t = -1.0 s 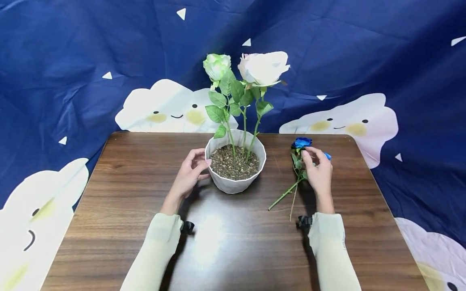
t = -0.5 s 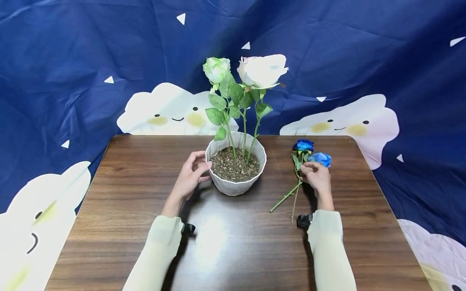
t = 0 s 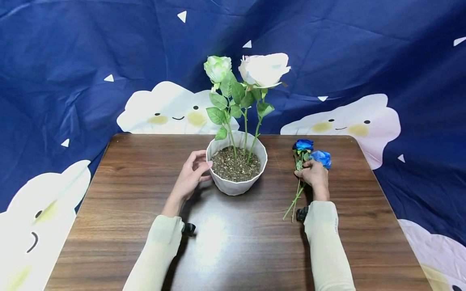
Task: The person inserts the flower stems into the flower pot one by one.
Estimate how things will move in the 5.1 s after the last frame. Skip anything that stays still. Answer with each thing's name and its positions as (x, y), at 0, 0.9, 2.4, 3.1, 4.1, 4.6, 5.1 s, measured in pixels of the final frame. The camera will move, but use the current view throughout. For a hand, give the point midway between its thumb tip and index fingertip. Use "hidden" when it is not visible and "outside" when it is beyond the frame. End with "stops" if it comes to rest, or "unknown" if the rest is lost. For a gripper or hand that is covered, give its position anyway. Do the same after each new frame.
dark blue rose: (300, 158) (322, 136) (348, 104) (335, 106) (265, 115) (233, 117) (221, 112)
light blue rose: (316, 163) (306, 174) stops
right hand: (304, 169) (314, 150) (326, 123) (307, 122) (252, 133) (233, 130) (227, 131)

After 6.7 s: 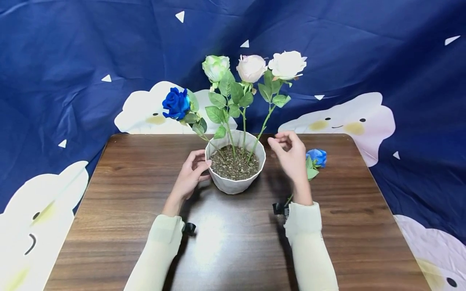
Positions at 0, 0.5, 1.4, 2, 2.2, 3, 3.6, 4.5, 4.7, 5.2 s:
light blue rose: (311, 169) (311, 169) (310, 169) (314, 163) (320, 156) (328, 134) (332, 129) (318, 116) (312, 112) (295, 110)
right hand: (278, 139) (307, 154) (306, 179) (309, 174) (314, 168) (319, 146) (319, 138) (308, 127) (301, 127) (282, 130)

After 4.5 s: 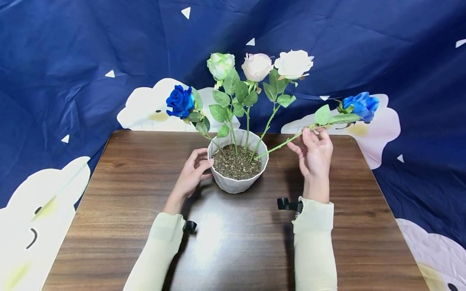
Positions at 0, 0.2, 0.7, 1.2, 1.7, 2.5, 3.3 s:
light blue rose: (335, 118) (330, 114) (311, 111) (289, 110) (267, 106) (248, 108) (236, 118)
right hand: (312, 128) (306, 127) (286, 130) (267, 134) (254, 136) (246, 140) (244, 144)

